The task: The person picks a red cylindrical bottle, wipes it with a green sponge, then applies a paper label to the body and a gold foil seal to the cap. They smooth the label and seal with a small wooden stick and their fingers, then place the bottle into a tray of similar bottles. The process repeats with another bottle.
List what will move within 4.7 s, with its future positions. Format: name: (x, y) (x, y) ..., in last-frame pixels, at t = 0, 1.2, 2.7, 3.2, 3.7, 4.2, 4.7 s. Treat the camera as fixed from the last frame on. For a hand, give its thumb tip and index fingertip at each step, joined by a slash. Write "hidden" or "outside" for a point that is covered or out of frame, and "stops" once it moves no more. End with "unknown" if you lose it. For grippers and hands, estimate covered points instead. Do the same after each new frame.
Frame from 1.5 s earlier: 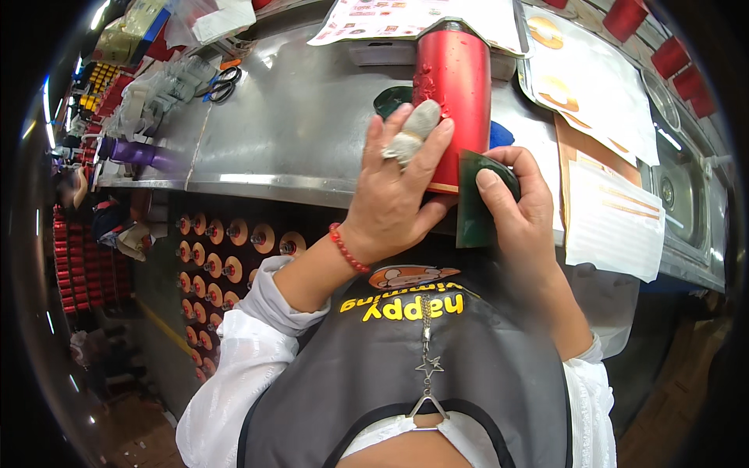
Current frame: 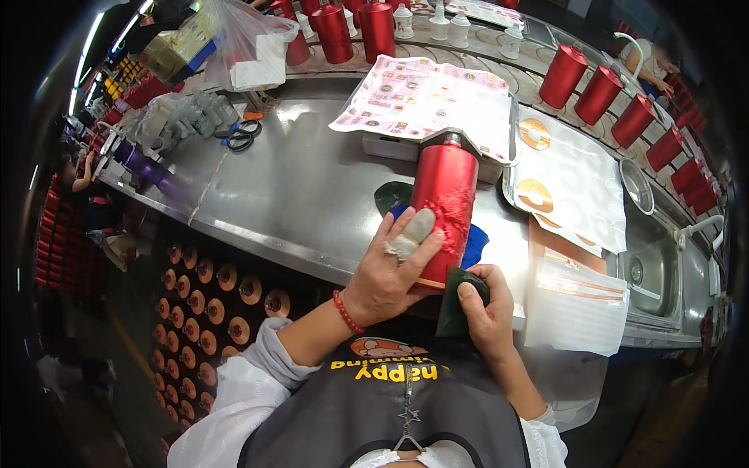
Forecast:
red bottle with embossed pattern: (444, 208) (231, 390) outside hidden hidden hidden hidden
red cylindrical bottle: hidden hidden (343, 47) (446, 46) (384, 54) (304, 214) (306, 229)
dark green scraper: (459, 302) (445, 188) hidden hidden hidden hidden hidden
left hand: (438, 286)/(441, 233) (163, 386)/(166, 373) outside (191, 319)/(183, 308) (304, 188)/(270, 141) (298, 240)/(267, 179) (290, 255)/(264, 186)
right hand: (461, 287)/(464, 278) (429, 160)/(395, 154) (381, 63)/(370, 54) (441, 12)/(463, 14) outside (423, 137)/(405, 124) (577, 206)/(566, 198)

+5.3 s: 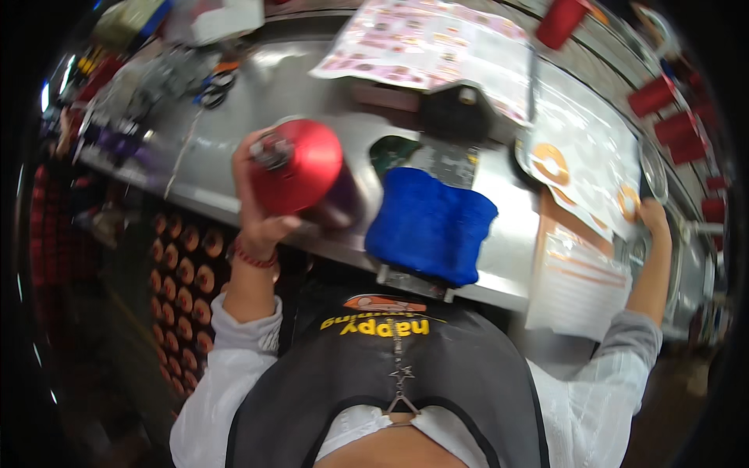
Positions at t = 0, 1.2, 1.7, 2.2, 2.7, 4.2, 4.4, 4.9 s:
red cylindrical bottle: (302, 173) (316, 184) (314, 177) stops
gold foil ring decal: (628, 204) (331, 153) (338, 165) (339, 155) stops
left hand: (298, 221)/(260, 129) (292, 226)/(310, 133) (295, 170)/(291, 171) (295, 161)/(301, 120) (301, 171)/(308, 118) (301, 174)/(308, 115) (290, 159)/(308, 113) (301, 173)/(310, 114)
right hand: (637, 205)/(642, 209) (380, 156)/(393, 161) (376, 140)/(382, 161) (372, 116)/(365, 120) (360, 157)/(372, 129) (354, 153)/(369, 128) (359, 153)/(373, 129) (353, 159)/(372, 131)

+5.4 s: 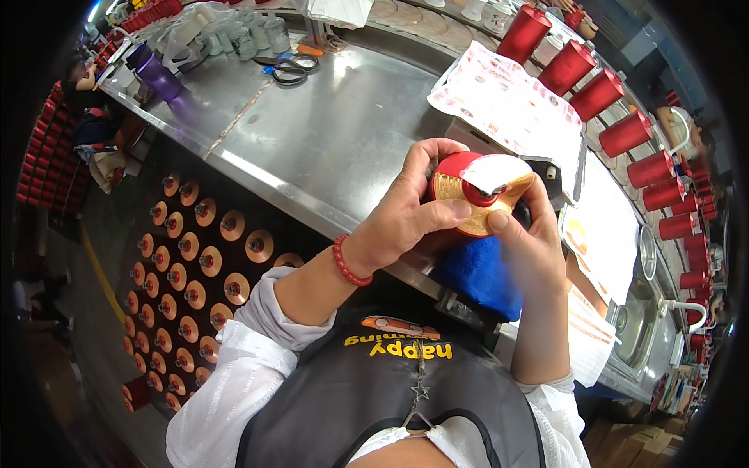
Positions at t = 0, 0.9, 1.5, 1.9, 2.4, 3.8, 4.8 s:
gold foil ring decal: (481, 197) (489, 197) (485, 196) (481, 199) (480, 199) (466, 192) (460, 190)
left hand: (465, 208)/(458, 147) (465, 248)/(459, 201) (459, 250)/(435, 194) (466, 225)/(439, 178) (456, 210)/(432, 161) (458, 254)/(439, 224) (469, 239)/(420, 169)
right hand: (491, 211)/(498, 179) (493, 210)/(501, 182) (496, 203)/(499, 192) (495, 203)/(496, 194) (497, 205)/(500, 192) (474, 206)/(489, 204) (475, 206)/(490, 191)

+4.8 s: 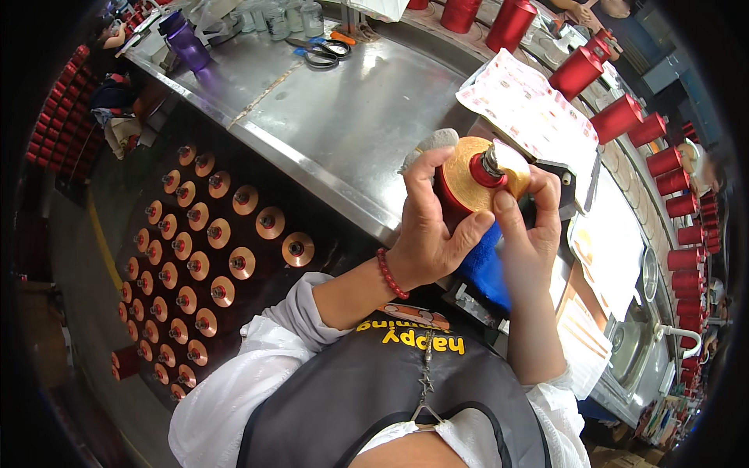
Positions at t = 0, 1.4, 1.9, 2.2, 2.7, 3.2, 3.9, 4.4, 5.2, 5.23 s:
red cylindrical bottle: (470, 187) (477, 181) (479, 186) (480, 189) (462, 183) (462, 182) (463, 183) (459, 182) stops
left hand: (488, 221)/(447, 150) (487, 196)/(456, 135) (483, 194)/(462, 135) (485, 196)/(469, 137) (459, 180)/(454, 129) (465, 189)/(452, 133) (466, 190)/(454, 125) (436, 134)/(462, 125) (456, 139)/(485, 137) (456, 138)/(486, 138)
right hand: (495, 192)/(510, 180) (508, 191)/(520, 190) (516, 179)/(525, 186) (525, 160)/(515, 152) (501, 187)/(500, 156) (498, 178)/(493, 153) (488, 183)/(492, 151) (490, 185)/(502, 146) (477, 201)/(493, 149) (477, 202)/(494, 149)

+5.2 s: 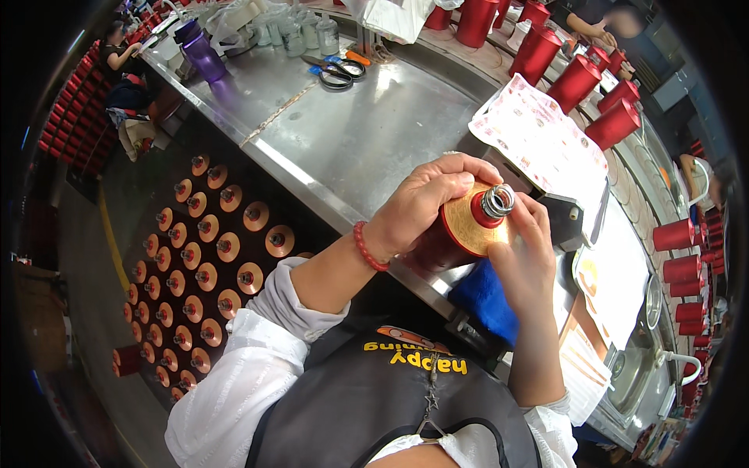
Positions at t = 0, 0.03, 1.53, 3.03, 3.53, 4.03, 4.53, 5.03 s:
red cylindrical bottle: (463, 225) (464, 224) (471, 216) (492, 222) (492, 230) (490, 228) (481, 229) (488, 229)
dark green scraper: hidden hidden (539, 242) (502, 164) (512, 168) (488, 165) (511, 163) (492, 165)
gold foil ring decal: (479, 216) (479, 216) (478, 212) (497, 220) (498, 231) (499, 226) stops
left hand: (467, 180)/(496, 178) (467, 180)/(497, 179) (481, 264)/(451, 159) (501, 249)/(484, 176) (493, 242)/(506, 192) (496, 243)/(499, 189) (486, 228)/(491, 178) (488, 226)/(502, 188)
right hand: (484, 243)/(503, 189) (484, 244)/(505, 189) (521, 237)/(533, 220) (497, 155)/(503, 145) (492, 152)/(500, 143) (479, 162)/(483, 148) (484, 157)/(488, 145) (484, 158)/(489, 147)

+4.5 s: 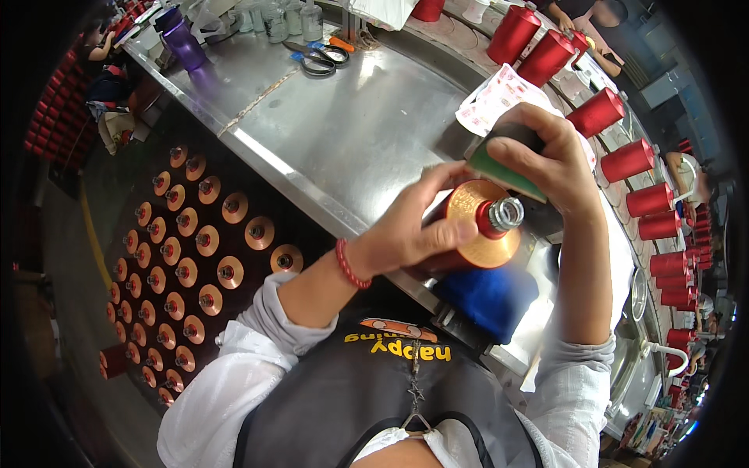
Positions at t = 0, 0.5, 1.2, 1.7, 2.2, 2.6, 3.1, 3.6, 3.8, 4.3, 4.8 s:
red cylindrical bottle: (472, 229) (479, 229) (484, 233) (477, 227) (470, 214) (475, 206) (472, 217) (467, 219) (470, 225) (469, 219) (476, 216)
dark green scraper: (507, 161) (486, 161) (534, 187) (537, 189) (489, 273) (438, 280) (530, 243) (527, 192) (501, 166) (497, 163) (523, 195)
gold foil ring decal: (483, 223) (489, 224) (489, 229) (484, 224) (479, 209) (484, 201) (479, 209) (473, 216) (479, 223) (480, 217) (481, 212)
left hand: (478, 230)/(483, 175) (481, 228)/(494, 185) (484, 255)/(487, 177) (471, 279)/(478, 175) (478, 258)/(448, 169) (487, 247)/(447, 179) (485, 255)/(444, 177) (478, 267)/(445, 179) (478, 274)/(452, 183) (465, 273)/(449, 165) (456, 276)/(470, 264)
right hand: (479, 153)/(483, 140) (478, 154)/(483, 142) (522, 162)/(523, 161) (530, 176)/(541, 168) (484, 293)/(498, 278) (459, 275)/(455, 258) (525, 233)/(531, 229) (511, 177)/(516, 174) (485, 154)/(493, 148) (486, 142)/(486, 145) (532, 172)/(519, 169)

